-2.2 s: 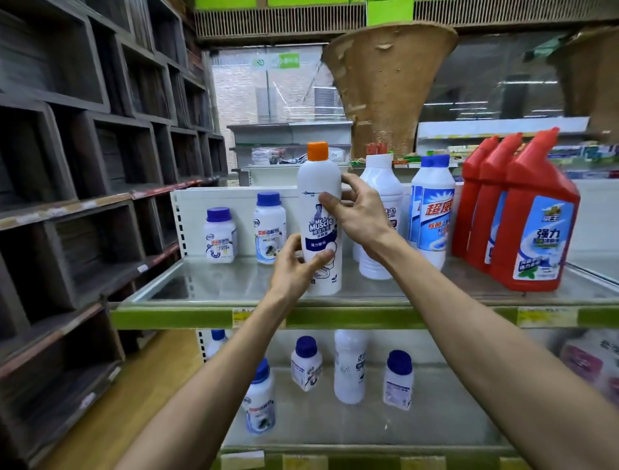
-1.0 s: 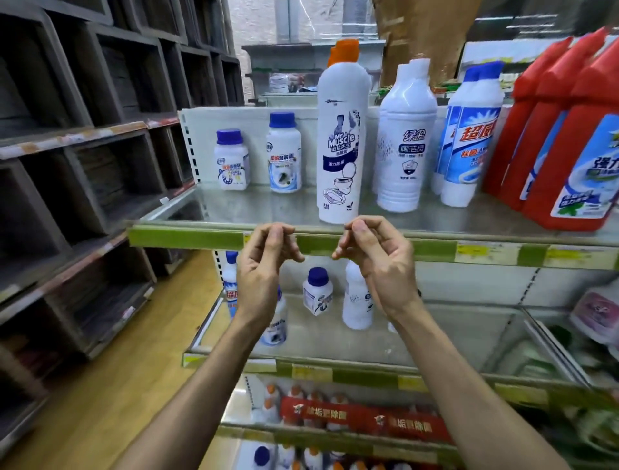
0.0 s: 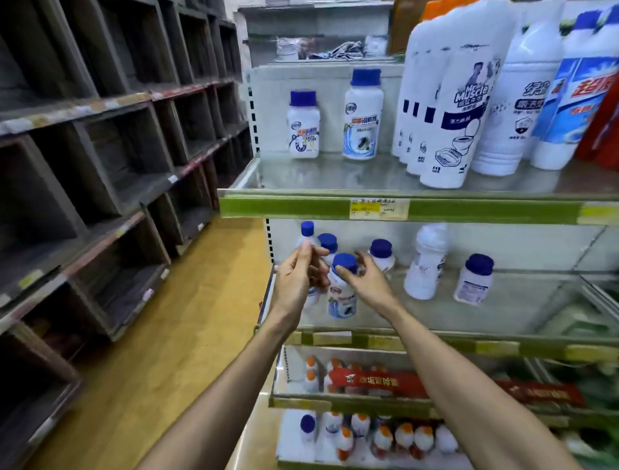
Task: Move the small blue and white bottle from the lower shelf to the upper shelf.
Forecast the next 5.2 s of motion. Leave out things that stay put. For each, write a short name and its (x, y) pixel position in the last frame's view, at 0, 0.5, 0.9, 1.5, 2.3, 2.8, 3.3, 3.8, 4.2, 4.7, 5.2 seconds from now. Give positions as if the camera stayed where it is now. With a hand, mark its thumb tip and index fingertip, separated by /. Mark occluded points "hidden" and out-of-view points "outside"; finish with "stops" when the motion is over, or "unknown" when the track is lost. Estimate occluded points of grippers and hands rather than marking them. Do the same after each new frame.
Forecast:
stout blue and white bottle with blue cap: (341, 287) (342, 292) (350, 278) (357, 244) (373, 132) (367, 131) (371, 125) stops
slim bottle with blue label and red lettering: (307, 242) (307, 242) (307, 242) (307, 242) (307, 242) (307, 242) (307, 242) (307, 242) (308, 263) (314, 273) (323, 251)
left hand: (306, 244)/(329, 256) (286, 253)/(306, 265) (316, 254)/(336, 261) (337, 224)/(388, 238) (390, 161)/(378, 144) (382, 157)/(370, 143) (377, 144)/(362, 123) (295, 241)/(307, 242) (305, 236)/(297, 231) (316, 252)/(318, 243) (312, 179)/(319, 186)
right hand: (335, 268)/(353, 252) (336, 282)/(346, 270) (346, 224)/(373, 226) (365, 158)/(351, 177) (383, 65)/(389, 67) (380, 79)/(383, 76) (385, 92)/(393, 78) (391, 217)/(378, 223) (353, 265)/(348, 268) (360, 269)/(355, 272) (341, 272)/(322, 272)

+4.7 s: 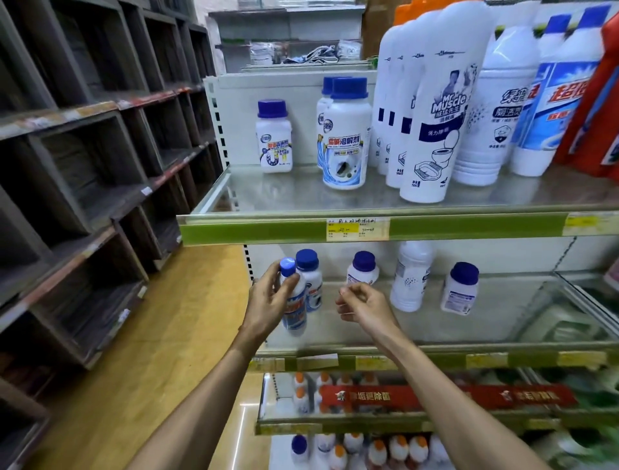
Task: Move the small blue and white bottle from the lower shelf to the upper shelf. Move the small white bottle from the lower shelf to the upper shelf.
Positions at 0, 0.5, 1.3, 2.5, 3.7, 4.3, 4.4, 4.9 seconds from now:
slim bottle with blue label and red lettering: (293, 298) (299, 282) (401, 256) (590, 108) (585, 97) stops
large white ribbed bottle with white cap: (411, 275) (411, 275) (411, 275) (411, 275) (411, 275) (411, 275) (411, 275) (485, 299)
left hand: (295, 275)/(297, 265) (283, 203)/(291, 209) (402, 146)/(399, 160) outside/(597, 68) (585, 196)/(586, 204) (447, 266)/(451, 269) (436, 275)/(442, 278) (392, 308)/(399, 307)
right hand: (343, 290)/(338, 293) (320, 306)/(301, 300) (405, 293)/(374, 276) (585, 140)/(578, 128) outside (474, 270)/(471, 261) (453, 262)/(453, 242) (405, 263)/(420, 236)

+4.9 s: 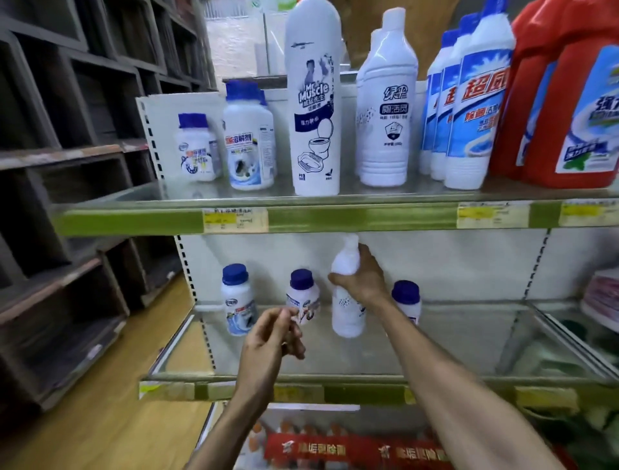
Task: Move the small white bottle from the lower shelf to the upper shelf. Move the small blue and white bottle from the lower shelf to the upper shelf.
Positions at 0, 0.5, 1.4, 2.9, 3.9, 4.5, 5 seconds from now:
large white ribbed bottle with white cap: (348, 288) (343, 309) (388, 80) (398, 97) stops
left hand: (286, 314)/(298, 315) (282, 284)/(298, 287) (343, 83)/(414, 118) (411, 133)/(398, 119) (355, 158)/(377, 167) (359, 238)/(376, 254) (361, 281)/(375, 292)
right hand: (329, 276)/(350, 249) (319, 317)/(346, 265) outside outside/(392, 12) (470, 115)/(452, 131) (427, 277)/(427, 271) (396, 300)/(405, 282)

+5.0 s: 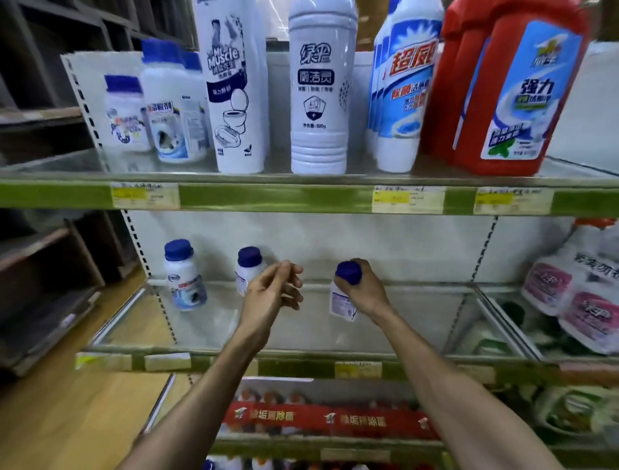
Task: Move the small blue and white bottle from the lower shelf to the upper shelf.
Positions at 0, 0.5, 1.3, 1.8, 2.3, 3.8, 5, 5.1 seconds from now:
small square white bottle with purple cap: (345, 291) (313, 306) (131, 153) (72, 142) (36, 98) (101, 115) stops
left hand: (288, 262)/(302, 274) (256, 262)/(275, 271) (88, 147)/(140, 166) (83, 154)/(106, 144) (19, 107)/(73, 113) outside (84, 266)/(106, 275) (82, 270)/(104, 278)
right hand: (335, 281)/(349, 264) (300, 284)/(318, 261) (89, 69)/(151, 93) (17, 31)/(61, 78) outside/(35, 34) (43, 54)/(59, 61) (148, 253)/(181, 236) (151, 253)/(184, 235)

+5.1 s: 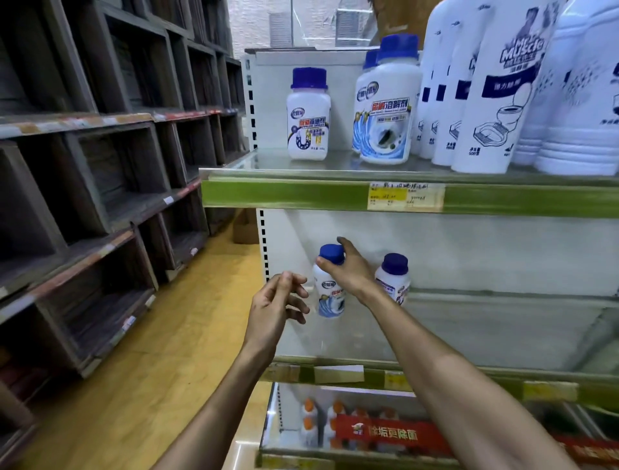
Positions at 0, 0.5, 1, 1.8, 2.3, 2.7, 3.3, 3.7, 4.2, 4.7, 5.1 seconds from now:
stout blue and white bottle with blue cap: (330, 282) (333, 303) (351, 239) (381, 100) (411, 51) (403, 89) (408, 104) (412, 94) stops
left hand: (289, 274)/(306, 282) (286, 282)/(301, 287) (315, 197)/(357, 210) (348, 64)/(437, 93) (410, 10)/(419, 65) (439, 119)/(394, 100) (439, 133)/(410, 109) (362, 86)/(368, 87) (360, 220)/(374, 243) (370, 265)/(381, 273) (361, 289)/(372, 294)
right hand: (318, 257)/(337, 239) (326, 298)/(331, 273) (354, 131)/(368, 132) outside/(379, 1) outside outside/(416, 0) (417, 27)/(418, 26) (503, 42)/(480, 48) (469, 205)/(455, 233) (420, 267)/(429, 256) (382, 276)/(397, 250)

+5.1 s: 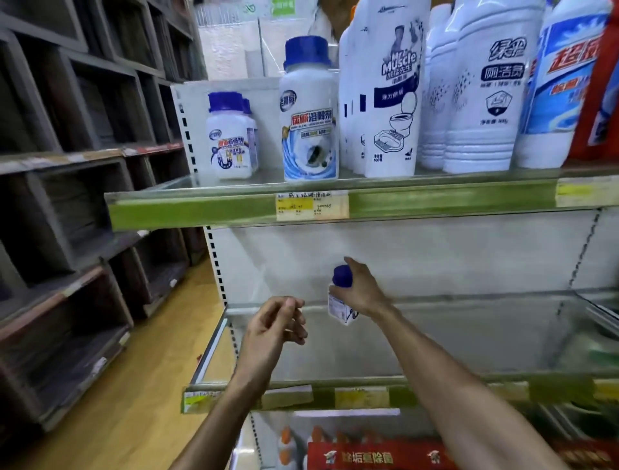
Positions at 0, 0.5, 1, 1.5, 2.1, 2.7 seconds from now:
small square white bottle with purple cap: (342, 295) (338, 318) (312, 348) (231, 149) (202, 103) (207, 127)
left hand: (289, 302)/(303, 307) (303, 334)/(304, 325) (318, 386)/(297, 330) (217, 170)/(235, 169) (199, 114)/(215, 123) (205, 129)/(211, 138)
right hand: (330, 289)/(346, 262) (321, 314)/(340, 288) (285, 313)/(322, 284) (212, 48)/(233, 87) (184, 31)/(200, 60) (192, 71)/(207, 90)

